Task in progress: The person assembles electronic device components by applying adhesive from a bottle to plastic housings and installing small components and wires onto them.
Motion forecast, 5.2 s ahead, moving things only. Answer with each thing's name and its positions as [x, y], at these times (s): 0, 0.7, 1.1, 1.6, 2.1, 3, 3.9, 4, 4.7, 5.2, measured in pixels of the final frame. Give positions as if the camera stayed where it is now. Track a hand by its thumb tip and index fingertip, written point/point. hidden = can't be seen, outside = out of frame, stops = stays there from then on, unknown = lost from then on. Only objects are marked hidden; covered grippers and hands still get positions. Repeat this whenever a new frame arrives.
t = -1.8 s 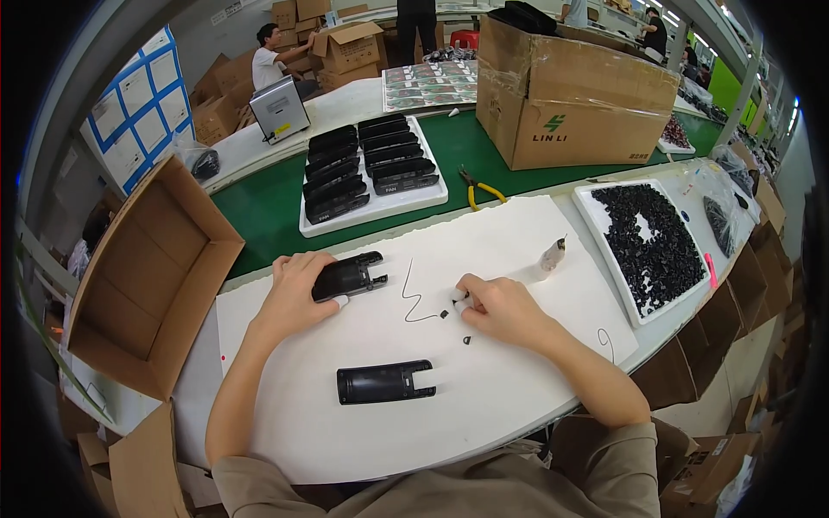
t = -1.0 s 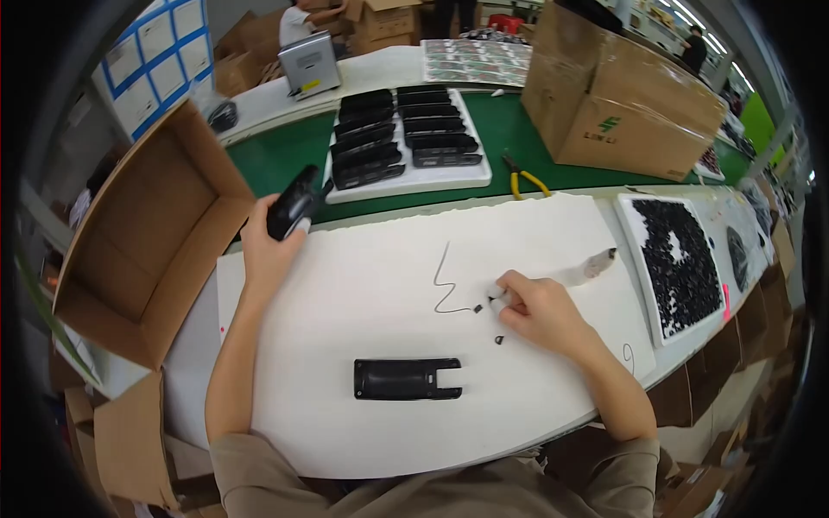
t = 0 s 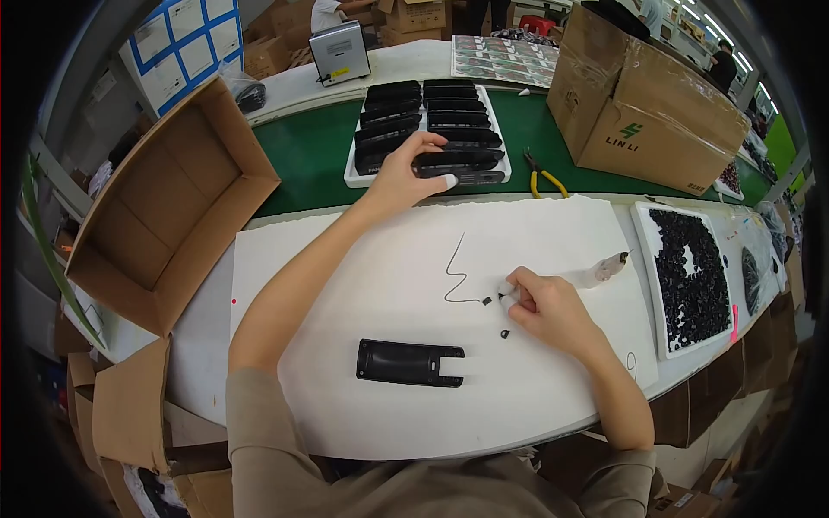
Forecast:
black plastic housing: [456, 161] [475, 167] stops
black plastic housing: [408, 363] [408, 363] [408, 363] [414, 364] [469, 263] [475, 274] stops
small glue bottle: [609, 268] [609, 268] [609, 268] [609, 268] [609, 268] [609, 268] [580, 271] [581, 271] [541, 256] [542, 257]
small black D-shaped clip: [501, 295] [501, 298] [500, 300] [500, 301] [511, 275] hidden hidden hidden hidden hidden
left hand: [453, 183]/[441, 144] [467, 177]/[456, 158] [463, 180]/[447, 160] [393, 385]/[418, 335] [447, 284]/[475, 242] [451, 297]/[481, 253] [450, 290]/[477, 249] [450, 291]/[479, 250] [444, 294]/[480, 257] [443, 294]/[480, 256]

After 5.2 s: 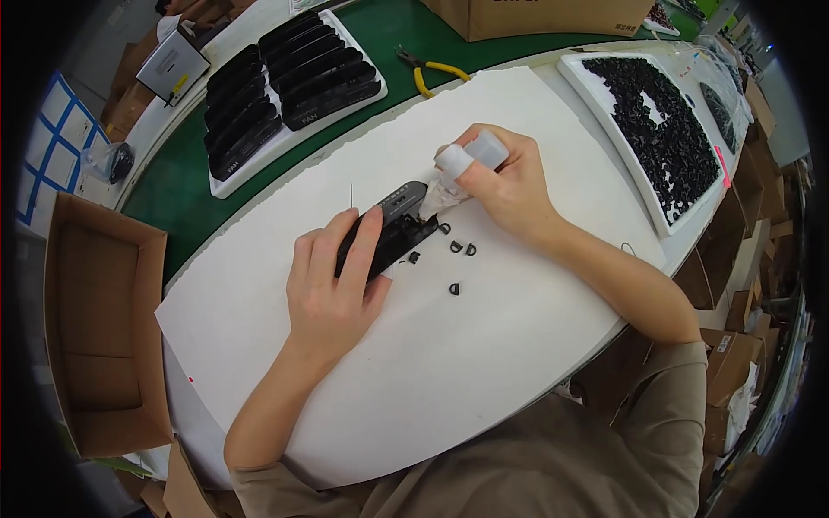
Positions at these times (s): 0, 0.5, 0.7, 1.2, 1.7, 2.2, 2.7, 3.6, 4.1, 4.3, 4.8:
black plastic housing: [386, 233] [384, 232] [384, 230] [340, 203] [349, 178] [354, 165] [383, 171] stops
small glue bottle: [457, 176] [458, 175] [470, 167] [582, 129] [573, 150] [577, 137] [559, 134] [547, 140] stops
left hand: [364, 268]/[376, 210] [364, 267]/[373, 210] [367, 262]/[365, 201] [364, 251]/[322, 208] [329, 231]/[325, 175] [309, 216]/[303, 186] [351, 233]/[344, 223] [351, 235]/[345, 225] [352, 235]/[346, 228] stops
right hand: [438, 153]/[451, 172] [439, 151]/[452, 170] [463, 130]/[462, 147] [605, 132]/[570, 116] [592, 178]/[547, 134] [585, 162]/[550, 124] [544, 155]/[553, 121] [529, 230]/[535, 207] [473, 251]/[464, 232] [487, 246]/[473, 224] [489, 237]/[485, 220]

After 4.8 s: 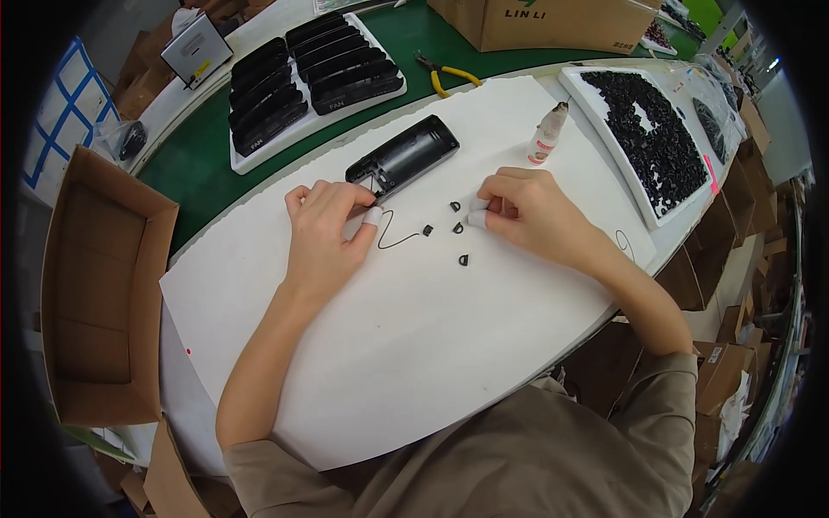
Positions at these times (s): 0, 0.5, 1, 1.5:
black plastic housing: [404, 157] [402, 157] [411, 164] [420, 164]
left hand: [368, 211]/[366, 207] [368, 213]/[367, 207] [368, 218]/[369, 214] [379, 224]/[378, 226]
right hand: [493, 220]/[489, 205] [522, 213]/[524, 204] [528, 217]/[523, 205] [426, 208]/[412, 191]

